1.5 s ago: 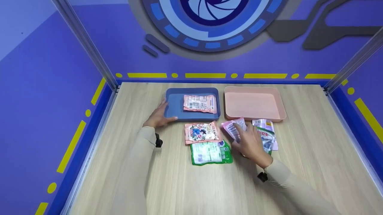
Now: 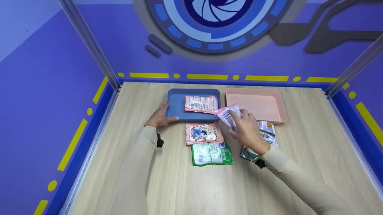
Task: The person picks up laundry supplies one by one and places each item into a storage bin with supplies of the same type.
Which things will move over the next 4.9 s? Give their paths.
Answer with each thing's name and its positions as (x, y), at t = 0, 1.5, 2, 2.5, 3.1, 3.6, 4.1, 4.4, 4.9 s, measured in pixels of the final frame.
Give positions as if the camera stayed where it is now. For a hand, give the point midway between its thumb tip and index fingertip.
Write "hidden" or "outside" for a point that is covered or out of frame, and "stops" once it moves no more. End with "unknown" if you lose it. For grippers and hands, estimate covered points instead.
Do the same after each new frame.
lilac-pink packet with barcode: (229, 116) (216, 109) (212, 106) (209, 105) (205, 103) (202, 101) (199, 101) (197, 100) (192, 99)
right hand: (231, 122) (216, 116) (214, 113) (211, 111) (207, 110) (204, 109) (201, 107) (199, 106) (195, 105)

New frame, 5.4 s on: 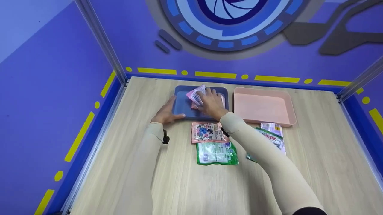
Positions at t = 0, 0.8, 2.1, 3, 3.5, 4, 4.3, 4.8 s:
lilac-pink packet with barcode: (197, 96) (192, 96) (190, 97) (189, 100) stops
right hand: (199, 102) (194, 101) (195, 104) (193, 103) (190, 101) (190, 103) (190, 105) (192, 109)

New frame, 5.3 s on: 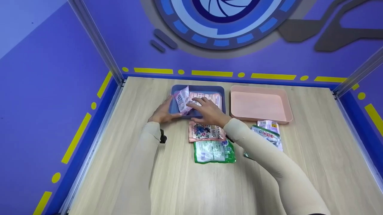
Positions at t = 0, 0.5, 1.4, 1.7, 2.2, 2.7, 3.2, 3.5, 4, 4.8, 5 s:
right hand: (191, 115) (193, 120) (197, 129) (199, 133) (201, 139) (203, 145) (204, 148) (204, 150) (205, 155) stops

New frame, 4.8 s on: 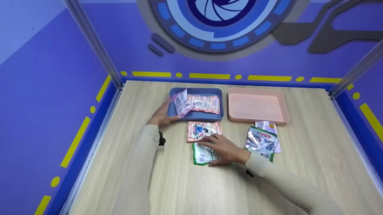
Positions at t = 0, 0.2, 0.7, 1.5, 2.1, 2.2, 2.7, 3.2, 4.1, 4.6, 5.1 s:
green and white packet: (213, 153) (213, 153) (213, 153) (213, 152) (212, 151) (212, 151) (212, 149) (212, 147) (211, 140) (210, 135) (210, 130)
right hand: (205, 156) (205, 156) (205, 155) (207, 156) (209, 155) (209, 155) (210, 153) (211, 149) (212, 143) (212, 137) (212, 132)

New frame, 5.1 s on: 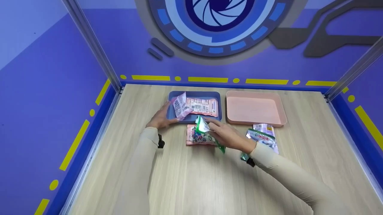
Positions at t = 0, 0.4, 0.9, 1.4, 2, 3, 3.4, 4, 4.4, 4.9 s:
green and white packet: (209, 133) (209, 127) (208, 122) (207, 116) (205, 110) (203, 106) (201, 104) (201, 100) stops
right hand: (211, 135) (210, 129) (210, 125) (211, 121) (209, 116) (205, 108) (205, 106) (206, 104) (204, 106) (204, 107)

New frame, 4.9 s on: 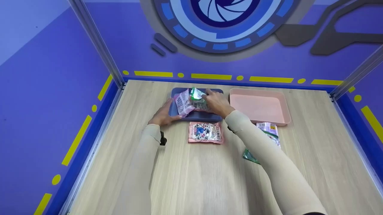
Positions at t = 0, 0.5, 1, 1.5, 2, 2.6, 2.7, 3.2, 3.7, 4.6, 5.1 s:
right hand: (206, 105) (209, 104) (207, 107) (206, 107) (203, 109) (203, 109) (203, 109) (203, 111) (203, 111) (204, 117) (203, 121)

